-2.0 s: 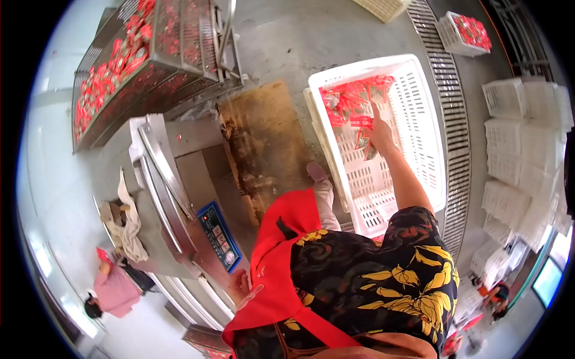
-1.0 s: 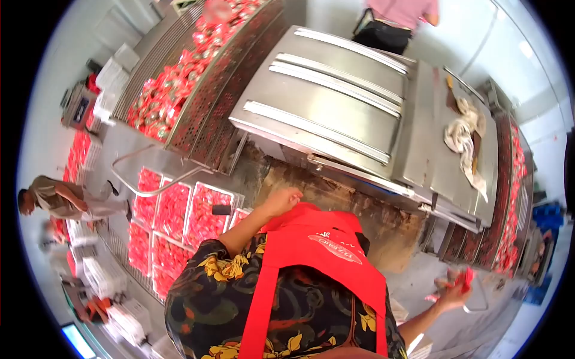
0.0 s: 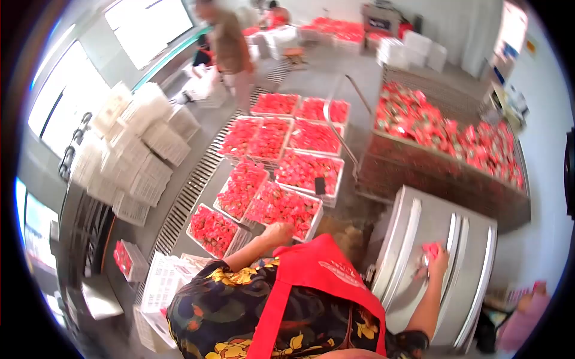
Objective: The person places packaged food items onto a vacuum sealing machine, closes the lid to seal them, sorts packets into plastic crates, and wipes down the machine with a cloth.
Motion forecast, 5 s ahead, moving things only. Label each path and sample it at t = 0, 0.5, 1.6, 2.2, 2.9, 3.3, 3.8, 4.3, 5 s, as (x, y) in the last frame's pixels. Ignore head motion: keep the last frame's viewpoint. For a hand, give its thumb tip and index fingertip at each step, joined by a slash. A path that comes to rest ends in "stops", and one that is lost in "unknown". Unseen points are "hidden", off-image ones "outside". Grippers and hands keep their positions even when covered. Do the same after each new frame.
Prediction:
red and clear food packet: hidden (436, 298) (404, 311) (394, 322) (387, 332) (393, 332) (385, 332) (377, 333) (380, 331)
left hand: (293, 234)/(293, 231) (341, 228)/(345, 226) (401, 305)/(406, 302) (392, 312)/(394, 310) (389, 318)/(387, 315) (429, 277)/(437, 281) (397, 324)/(395, 332) (383, 330)/(379, 338) (410, 295)/(416, 286)
right hand: (431, 251)/(437, 243) (431, 299)/(440, 295) (395, 318)/(398, 319) (382, 331)/(386, 333) (368, 338)/(374, 338) (398, 307)/(397, 306) (371, 337)/(360, 336) (369, 339)/(361, 334) (409, 299)/(403, 300)

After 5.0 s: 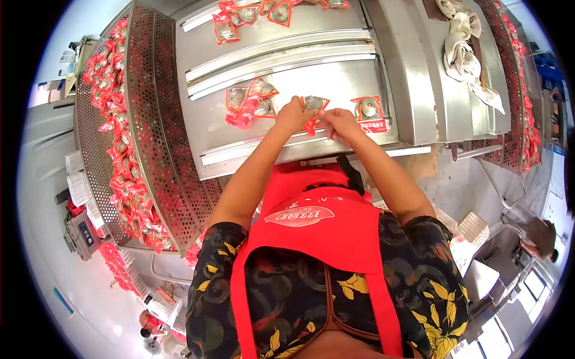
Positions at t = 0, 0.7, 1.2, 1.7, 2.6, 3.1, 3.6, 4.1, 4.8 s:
red and clear food packet: (314, 111) (325, 109) (334, 114) (333, 120) (344, 115) stops
red and clear food packet: hidden hidden hidden (284, 91) (300, 110) (298, 109) (305, 119) (307, 121) (319, 117)
red and clear food packet: hidden hidden hidden hidden (252, 98) (252, 98) (252, 98) (260, 103) (272, 114)
left hand: (313, 111)/(297, 105) (311, 112)/(307, 99) (316, 117)/(309, 105) (276, 95)/(271, 93) (281, 116)/(276, 104) (280, 115)/(275, 103) (289, 127)/(286, 114) (252, 113)/(249, 110) (252, 121)/(247, 114)
right hand: (321, 114)/(324, 119) (344, 109)/(344, 101) (347, 130)/(347, 128) (319, 114)/(318, 118) (312, 108)/(315, 96) (311, 110)/(309, 99) (314, 127)/(313, 118) (285, 125)/(287, 126) (279, 118)/(278, 115)

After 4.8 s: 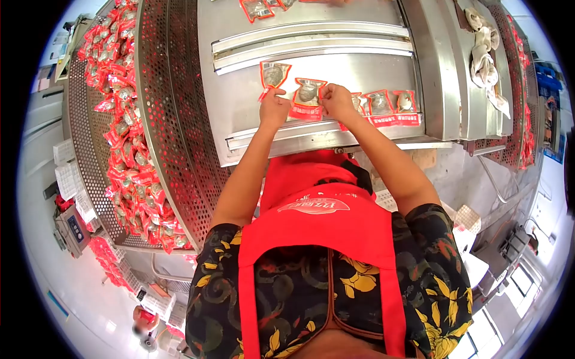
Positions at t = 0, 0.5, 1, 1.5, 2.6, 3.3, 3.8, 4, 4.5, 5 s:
red and clear food packet: (307, 98) (311, 111) (312, 115) (324, 103) stops
red and clear food packet: (274, 77) (274, 77) (269, 88) (272, 107) (310, 100) hidden hidden hidden hidden (287, 111)
red and clear food packet: hidden hidden hidden hidden hidden hidden (449, 250) (465, 270) (425, 232) (254, 166)
left hand: (291, 103)/(284, 95) (297, 120)/(292, 111) (265, 95)/(261, 96) (258, 117)/(256, 116) (317, 130)/(318, 126) (364, 206)/(364, 201) (352, 215)/(350, 209) (380, 219)/(379, 213) (424, 221)/(421, 223) (254, 158)/(271, 154)
right hand: (322, 102)/(322, 98) (328, 113)/(331, 107) (302, 113)/(306, 112) (290, 105)/(289, 92) (431, 232)/(433, 229) (441, 251)/(441, 251) (449, 251)/(449, 250) (465, 268)/(466, 267) (419, 250)/(421, 248) (278, 165)/(278, 163)

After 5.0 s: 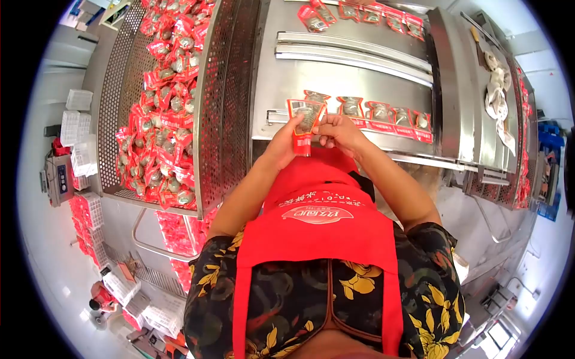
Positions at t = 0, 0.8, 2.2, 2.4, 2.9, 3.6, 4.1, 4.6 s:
red and clear food packet: (351, 109) (351, 109) (351, 107) (352, 110) (392, 126) stops
red and clear food packet: (305, 123) (288, 94) (288, 102) (291, 102) (310, 109) hidden hidden hidden
left hand: (310, 113)/(322, 116) (275, 97)/(277, 90) (303, 126)/(303, 115) (306, 130)/(308, 118) (329, 125)/(336, 116) (405, 146)/(408, 140) (413, 151)/(414, 147) (430, 156)/(429, 153)
right hand: (326, 126)/(324, 126) (300, 94)/(301, 92) (333, 129)/(333, 120) (351, 131)/(352, 127) (426, 180)/(428, 175) (470, 229)/(472, 226) (478, 225)/(480, 222) (493, 203)/(502, 193)

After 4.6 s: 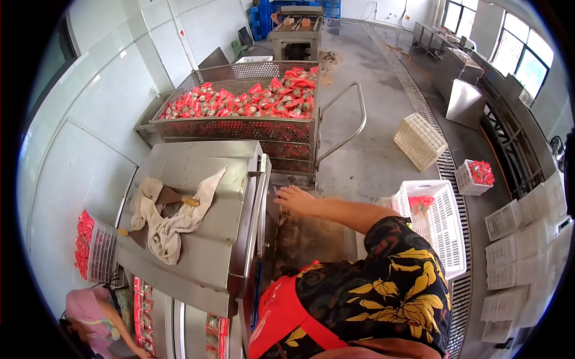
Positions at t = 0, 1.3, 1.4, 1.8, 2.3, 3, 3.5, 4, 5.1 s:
steel vacuum sealer lid: (189, 220) (189, 220) (189, 220) (189, 220) (189, 220) (189, 220) (189, 220) (178, 234) (154, 284)
left hand: (245, 311)/(243, 310) (302, 349)/(303, 348) (304, 348)/(304, 347) (306, 354)/(308, 354) outside (307, 354)/(308, 353) (308, 354)/(309, 352) (309, 358)/(313, 358) outside
right hand: (293, 209)/(275, 198) (261, 201)/(249, 198) (260, 197)/(250, 196) (261, 192)/(259, 190) (261, 191)/(258, 190) (259, 193)/(256, 192) (260, 191)/(258, 191) (259, 191)/(259, 189) (237, 255)/(234, 256)

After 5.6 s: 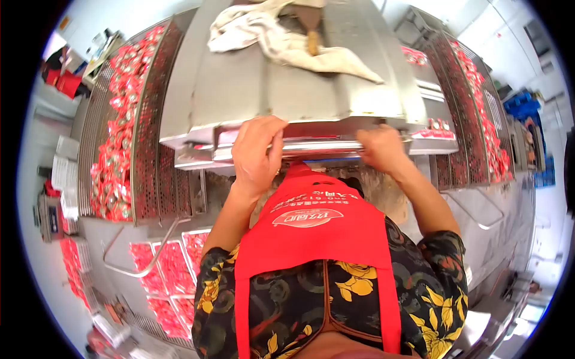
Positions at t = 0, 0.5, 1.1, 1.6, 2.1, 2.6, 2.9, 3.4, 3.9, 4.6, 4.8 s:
steel vacuum sealer lid: (287, 67) (264, 90) (263, 80) (274, 75) stops
bunch of sealed red packets: (436, 128) (436, 128) (436, 128) (436, 128) (436, 125) (435, 126) (437, 124) (505, 125) (496, 137) hidden hidden
bunch of sealed red packets: hidden (381, 123) (381, 123) (381, 123) (384, 123) (382, 111) (415, 122) (483, 119) (501, 125) stops
left hand: (278, 131)/(281, 123) (239, 138)/(235, 129) (235, 141)/(238, 131) (382, 119)/(377, 108) (398, 117)/(381, 106) (391, 99)/(381, 95) (423, 107)/(422, 115) (492, 111)/(482, 106) (509, 128)/(499, 117) (494, 144)/(499, 131) (486, 140)/(487, 129)
right hand: (361, 152)/(365, 143) (283, 169)/(298, 161) (317, 166)/(317, 164) (443, 129)/(449, 123) (434, 120)/(436, 111) (438, 110)/(432, 110) (437, 104)/(426, 108) (504, 124)/(504, 118) (496, 140)/(498, 136) (493, 142)/(495, 132) (491, 142)/(493, 131)

